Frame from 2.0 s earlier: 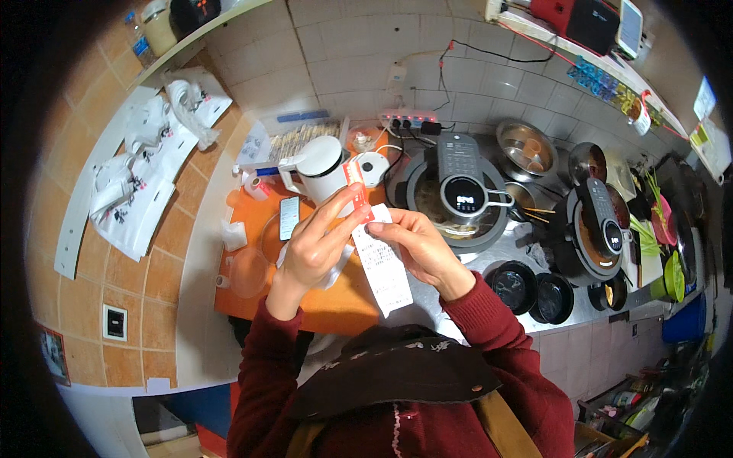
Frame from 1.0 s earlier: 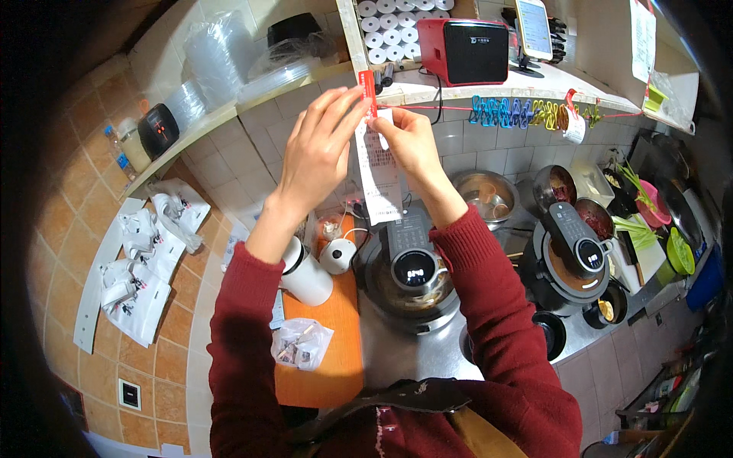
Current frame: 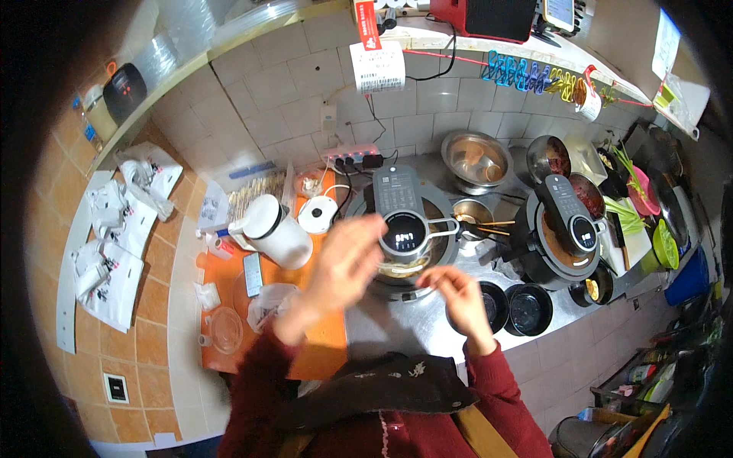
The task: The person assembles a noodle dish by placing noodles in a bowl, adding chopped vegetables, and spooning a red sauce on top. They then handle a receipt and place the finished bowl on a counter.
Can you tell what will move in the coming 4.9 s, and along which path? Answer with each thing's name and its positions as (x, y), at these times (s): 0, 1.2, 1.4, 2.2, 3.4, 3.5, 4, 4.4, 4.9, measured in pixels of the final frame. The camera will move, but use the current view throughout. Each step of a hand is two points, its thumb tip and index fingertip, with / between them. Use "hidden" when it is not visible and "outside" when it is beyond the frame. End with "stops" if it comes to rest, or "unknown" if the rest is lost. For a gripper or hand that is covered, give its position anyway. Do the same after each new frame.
white printed plastic bag: (273, 307) (273, 307) (273, 307) (273, 307) (282, 311) (283, 311) (301, 301) (303, 299) (297, 298)
left hand: (378, 255)/(380, 229) (382, 317)/(378, 312) (417, 334)/(413, 320) (368, 357)/(365, 343) (291, 321)/(289, 312) (292, 321)/(290, 312) (296, 311)/(295, 298) (273, 304)/(271, 293) (266, 281)/(262, 272)
right hand: (435, 277)/(427, 284) (446, 304)/(429, 290) (568, 401)/(526, 383) (298, 366)/(292, 363) (310, 334)/(307, 328) (312, 335)/(310, 329) (339, 329)/(332, 310) (335, 324)/(324, 302) (329, 327)/(317, 304)

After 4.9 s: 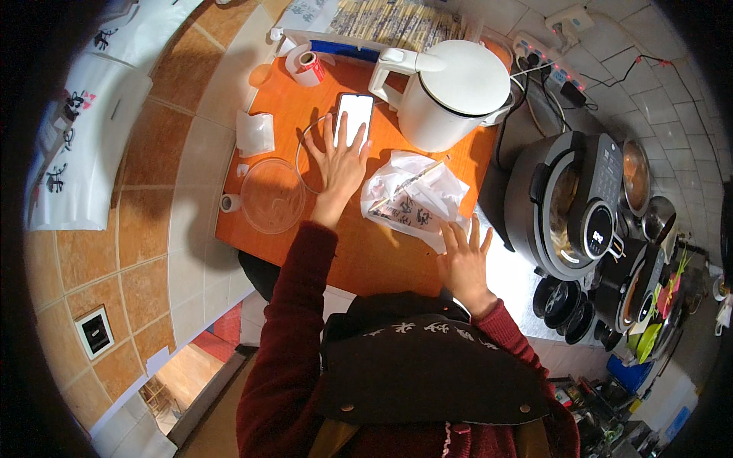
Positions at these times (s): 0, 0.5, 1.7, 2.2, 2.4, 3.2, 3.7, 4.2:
left hand: (368, 145)/(363, 128) (345, 179)/(334, 158) (345, 181)/(337, 161) (449, 321)/(460, 302) (458, 350)/(460, 321) (552, 398)/(553, 397) (614, 347)/(628, 340) (638, 315)/(638, 313)
right hand: (444, 256)/(445, 223) (442, 256)/(444, 222) (436, 261)/(430, 238) (409, 318)/(414, 311) (414, 333)/(413, 325) (537, 398)/(538, 394) (570, 402)/(572, 395) (624, 333)/(620, 329)

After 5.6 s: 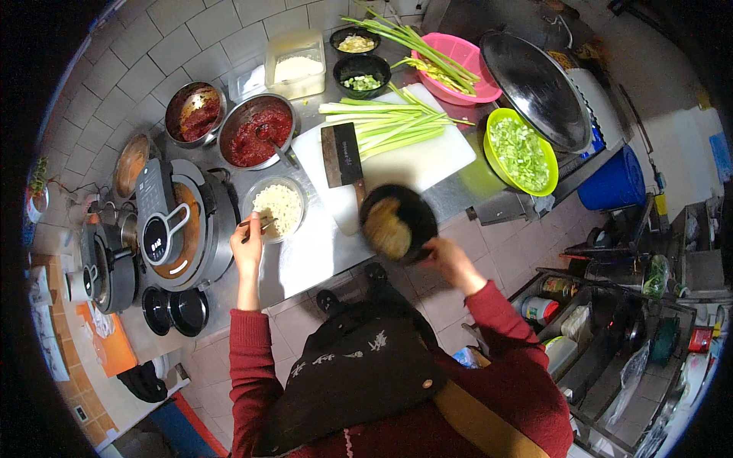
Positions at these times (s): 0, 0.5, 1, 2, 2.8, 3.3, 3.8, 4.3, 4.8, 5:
black bowl with fried eggs: (397, 223) (448, 151) stops
pair of black chopsticks: (259, 228) (240, 252) (250, 257) (243, 283) (258, 264) (275, 279) (281, 276) stops
clear plastic bowl of noodles: (276, 208) (276, 208) (282, 218) (296, 238) stops
left hand: (254, 215)/(260, 219) (228, 251)/(234, 247) (238, 258)/(248, 253) (229, 286)/(237, 279) (239, 281)/(248, 271) (260, 279)/(265, 271) (269, 273)/(272, 265) stops
right hand: (423, 248)/(419, 249) (444, 180)/(431, 193) (305, 221)/(298, 212) (319, 246)/(312, 233) (319, 250)/(310, 236) (320, 252)/(319, 238) (385, 245)/(388, 244) (375, 243)/(386, 236) (383, 241)/(388, 238) (381, 241)/(388, 237)

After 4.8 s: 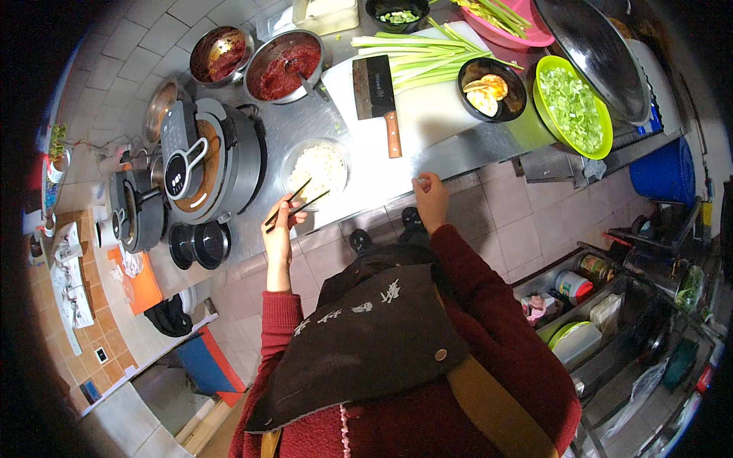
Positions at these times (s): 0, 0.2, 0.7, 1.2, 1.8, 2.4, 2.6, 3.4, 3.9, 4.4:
left hand: (284, 203)/(290, 195) (283, 202)/(290, 195) (285, 204)/(287, 196) (300, 221)/(283, 205) (304, 308)/(290, 302) (321, 343)/(312, 337) (312, 370)/(309, 361) (386, 414)/(386, 408) (289, 445)/(285, 441) outside
right hand: (416, 181)/(422, 178) (414, 181)/(421, 178) (415, 181)/(421, 181) (362, 157)/(368, 156) (348, 120)/(344, 121) (348, 94)/(349, 91) (340, 136)/(337, 134) (298, 419)/(299, 418) (335, 303)/(333, 296) (467, 288)/(475, 285)

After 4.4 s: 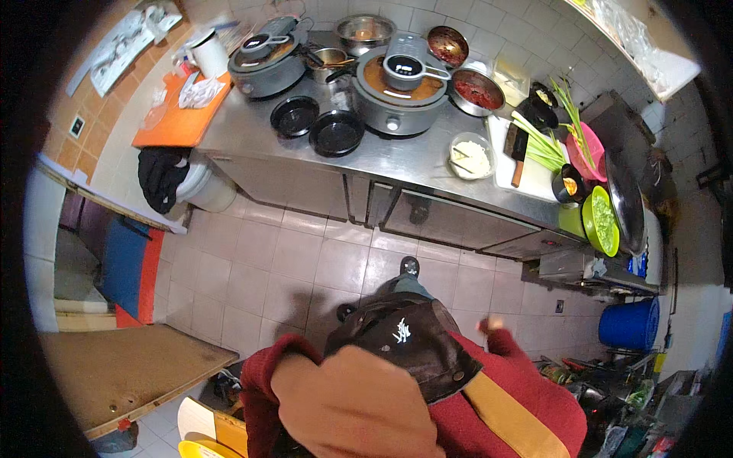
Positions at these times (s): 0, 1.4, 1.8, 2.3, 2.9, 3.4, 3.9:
pair of black chopsticks: (462, 155) (456, 133) (440, 147) (443, 127) (465, 137) (444, 144) (460, 110)
left hand: outside/(413, 452) (441, 131)/(443, 131) (426, 139)/(433, 148) (416, 119)/(425, 125) (446, 127)/(446, 132) (424, 135)/(430, 141) (433, 98)/(438, 104)
right hand: (478, 327)/(485, 327) (471, 203)/(463, 202) (476, 181)/(480, 180) stops

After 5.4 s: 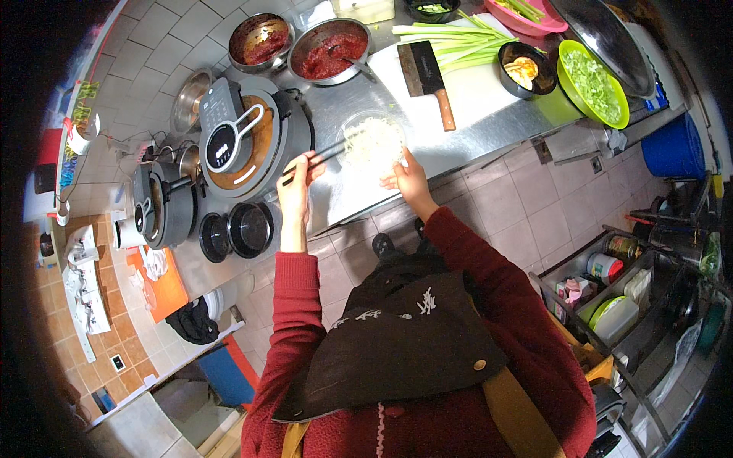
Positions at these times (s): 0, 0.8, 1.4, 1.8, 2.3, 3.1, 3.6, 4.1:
pair of black chopsticks: (316, 160) (319, 149) (318, 166) (329, 169) (297, 143) (307, 152) (306, 169) (300, 155)
empty black plastic bowl: (250, 229) (250, 229) (250, 229) (250, 229) (250, 229) (250, 229) (248, 229) (342, 254)
left hand: (299, 158)/(310, 154) (285, 167)/(297, 162) (294, 164)/(306, 163) (310, 166)/(324, 164) (262, 160)/(277, 152) (277, 160)/(293, 156) (284, 168)/(302, 167) (266, 162)/(279, 158)
right hand: (394, 163)/(399, 146) (394, 164)/(402, 149) (395, 164)/(399, 148) (395, 163)/(403, 149) (402, 156)/(402, 157) (390, 152)/(399, 159) (271, 230)/(285, 235) (372, 255)/(376, 264)

